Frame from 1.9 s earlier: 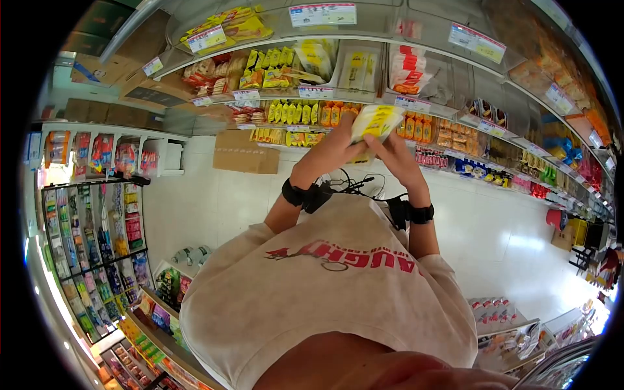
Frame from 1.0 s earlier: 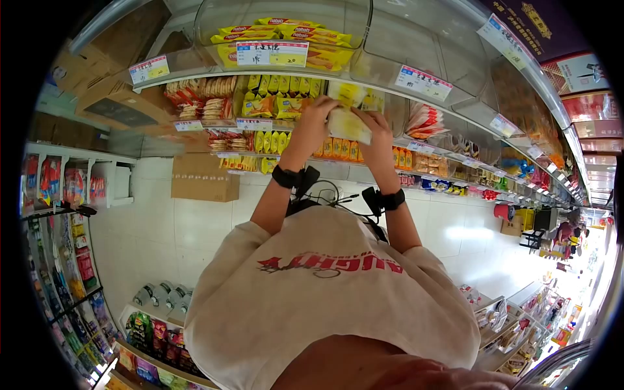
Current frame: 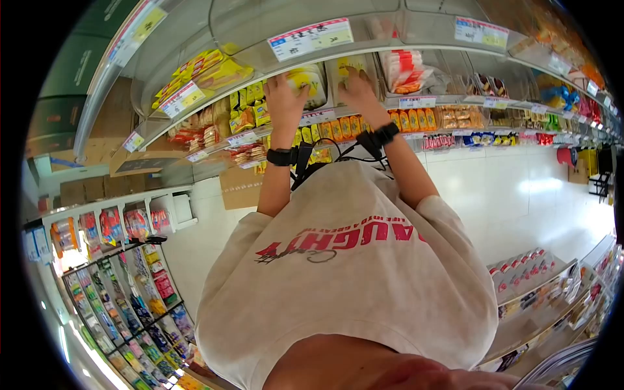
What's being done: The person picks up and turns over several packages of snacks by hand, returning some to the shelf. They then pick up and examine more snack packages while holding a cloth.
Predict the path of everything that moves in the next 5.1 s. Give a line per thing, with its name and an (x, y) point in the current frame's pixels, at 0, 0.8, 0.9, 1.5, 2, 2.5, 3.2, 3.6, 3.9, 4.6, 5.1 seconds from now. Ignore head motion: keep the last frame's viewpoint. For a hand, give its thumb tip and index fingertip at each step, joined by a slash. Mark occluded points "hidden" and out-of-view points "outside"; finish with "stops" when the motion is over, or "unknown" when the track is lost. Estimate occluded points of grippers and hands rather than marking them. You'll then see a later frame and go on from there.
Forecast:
yellow and white snack packets: (349, 74) (341, 77) (339, 77) (341, 97) (317, 109) (296, 108) (305, 105) (305, 95) (291, 93) (292, 120) (289, 122)
left hand: (307, 86)/(289, 73) (289, 99)/(281, 88) (292, 102)/(285, 91) (309, 123)/(317, 117) (303, 122)/(304, 112) (277, 123)/(274, 108) (291, 113)/(285, 95) (299, 105)/(294, 95) (293, 105)/(289, 102) (286, 122)/(290, 110) (282, 126)/(286, 115)
right hand: (340, 84)/(347, 69) (335, 94)/(338, 70) (337, 90)/(338, 66) (348, 102)/(351, 77) (328, 129)/(330, 118) (310, 119)/(309, 109) (311, 105)/(308, 92) (313, 102)/(316, 91) (324, 101)/(323, 83) (322, 113)/(320, 105) (322, 119)/(327, 114)

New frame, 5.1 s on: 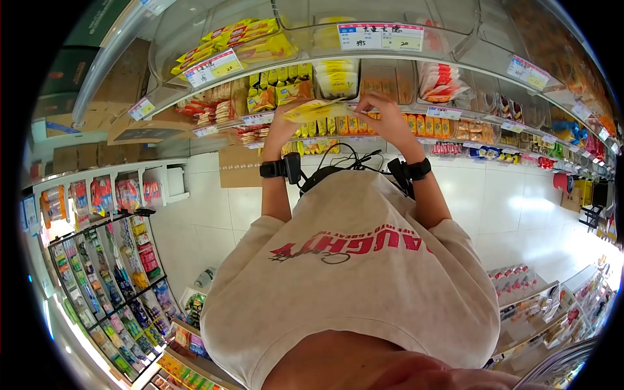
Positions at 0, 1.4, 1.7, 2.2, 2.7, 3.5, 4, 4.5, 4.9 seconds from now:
yellow and white snack packets: (317, 110) (329, 88) (331, 86) (327, 82) (331, 86) (342, 83) (331, 80) (352, 83) (332, 78)
left hand: (312, 113)/(317, 102) (340, 101)/(335, 89) (339, 100)/(334, 88) (335, 98)/(328, 86) (343, 99)/(336, 84) (354, 97)/(349, 80) (345, 92)/(341, 78) (351, 97)/(341, 80) (329, 94)/(314, 79)
right hand: (357, 114)/(363, 110) (349, 104)/(356, 100) (349, 105)/(357, 101) (362, 91)/(364, 89) (357, 88)/(363, 83) (381, 84)/(382, 82) (383, 85)/(382, 81) (356, 94)/(361, 81) (354, 92)/(359, 77)

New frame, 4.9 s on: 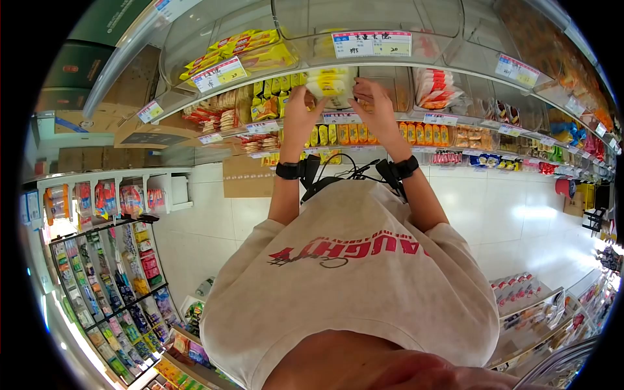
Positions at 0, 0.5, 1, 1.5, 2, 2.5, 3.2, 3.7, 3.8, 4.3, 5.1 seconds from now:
yellow and white snack packets: (331, 86) (336, 90) (334, 88) (337, 97) (334, 92) (344, 90) (338, 95) stops
left hand: (328, 102)/(314, 87) (330, 105)/(319, 85) (325, 101)/(316, 87) (327, 109)/(324, 99) (342, 109)/(316, 74) (337, 71)/(327, 52) (326, 57)/(331, 60) (329, 60)/(322, 56) (335, 60)/(327, 53) (335, 59)/(330, 48) (334, 56)/(330, 46)
right hand: (351, 100)/(356, 84) (352, 108)/(359, 93) (348, 105)/(358, 86) (349, 109)/(353, 99) (338, 80)/(350, 66) (363, 62)/(353, 64) (353, 53)/(350, 51) (356, 51)/(358, 40) (355, 50)/(357, 37) (357, 41)/(352, 34) (347, 50)/(352, 45)

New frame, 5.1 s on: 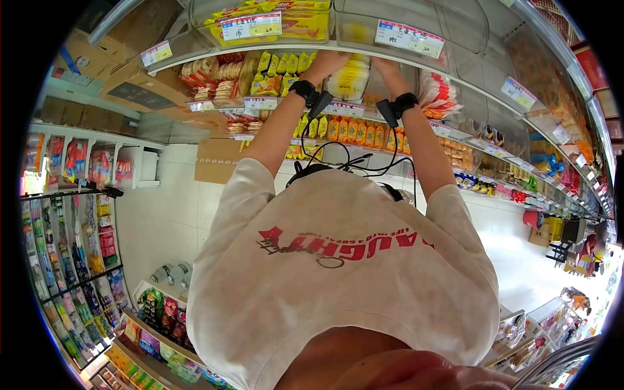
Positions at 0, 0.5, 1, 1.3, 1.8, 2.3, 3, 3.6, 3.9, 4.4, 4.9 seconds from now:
left hand: (354, 48)/(351, 38) (351, 50)/(350, 39) (350, 49)/(349, 40) (351, 49)/(347, 35) (351, 47)/(346, 37) (348, 48)/(342, 35) (354, 52)/(348, 47) (348, 50)/(339, 41) (340, 46)/(343, 54) (339, 48)/(334, 47) (342, 59)/(326, 53)
right hand: (366, 47)/(369, 44) (381, 48)/(375, 42) (369, 50)/(370, 43) (369, 49)/(371, 41) (373, 50)/(375, 45) (368, 49)/(369, 43) (363, 54)/(365, 51) (365, 50)/(367, 51) (379, 48)/(367, 51) (380, 56)/(377, 53) (357, 65)/(364, 62)

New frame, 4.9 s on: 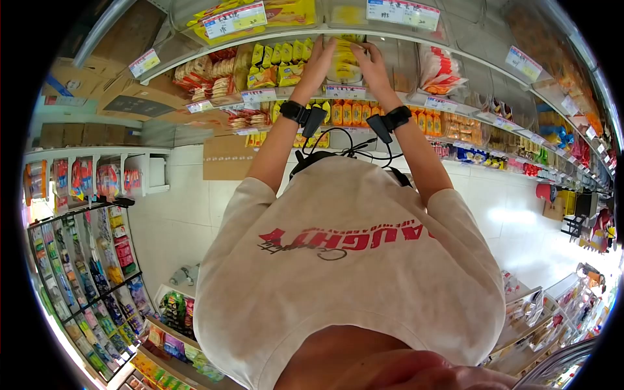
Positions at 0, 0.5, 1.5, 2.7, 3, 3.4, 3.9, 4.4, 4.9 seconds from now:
red, white and orange snack packet: (442, 83) (442, 83) (442, 83) (442, 83) (442, 83) (442, 83) (442, 83) (442, 83) (461, 91)
grey cloth: hidden hidden hidden hidden hidden (471, 92) (471, 92) (446, 87) (499, 97)
left hand: (335, 41)/(319, 38) (340, 38)/(332, 30) (341, 28)/(331, 28) (340, 56)/(330, 39) (345, 76)/(330, 42) (341, 88)/(339, 84) (423, 100)/(428, 89) (446, 96)/(446, 86) (468, 83)/(462, 79)
right hand: (352, 45)/(359, 42) (356, 38)/(367, 31) (360, 28)/(362, 26) (359, 53)/(367, 38) (352, 72)/(364, 49) (401, 103)/(393, 92) (484, 110)/(480, 103) (446, 95)/(441, 77) (507, 102)/(509, 87)

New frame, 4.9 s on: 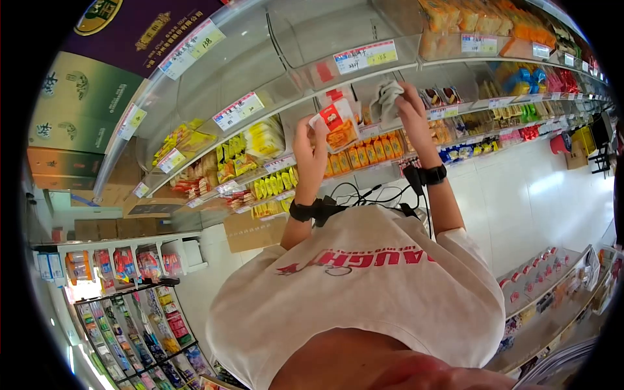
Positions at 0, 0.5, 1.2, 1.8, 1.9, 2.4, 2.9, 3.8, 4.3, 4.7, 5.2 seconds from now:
red, white and orange snack packet: (336, 126) (350, 148) (305, 132) (285, 153) (284, 156) (278, 161) (266, 171) (319, 136) (377, 140) (387, 153) (355, 145)
grey cloth: (385, 101) (370, 136) (337, 145) (309, 153) (311, 156) (298, 161) (282, 174) (340, 142) (418, 145) (411, 139) (389, 128)
left hand: (321, 122)/(321, 118) (337, 125)/(337, 127) (298, 144)/(321, 130) (272, 156)/(279, 148) (270, 157)/(276, 149) (265, 162)/(270, 153) (250, 173)/(257, 168) (330, 145)/(347, 146) (392, 145)/(390, 142) (388, 168)/(387, 162) (344, 162)/(348, 164)
right hand: (395, 100)/(393, 82) (353, 143)/(353, 130) (308, 151)/(302, 122) (297, 173)/(300, 161) (296, 174)/(299, 168) (282, 174)/(285, 164) (270, 183)/(275, 180) (341, 173)/(334, 141) (403, 148)/(403, 151) (398, 139)/(391, 136) (381, 137)/(386, 121)

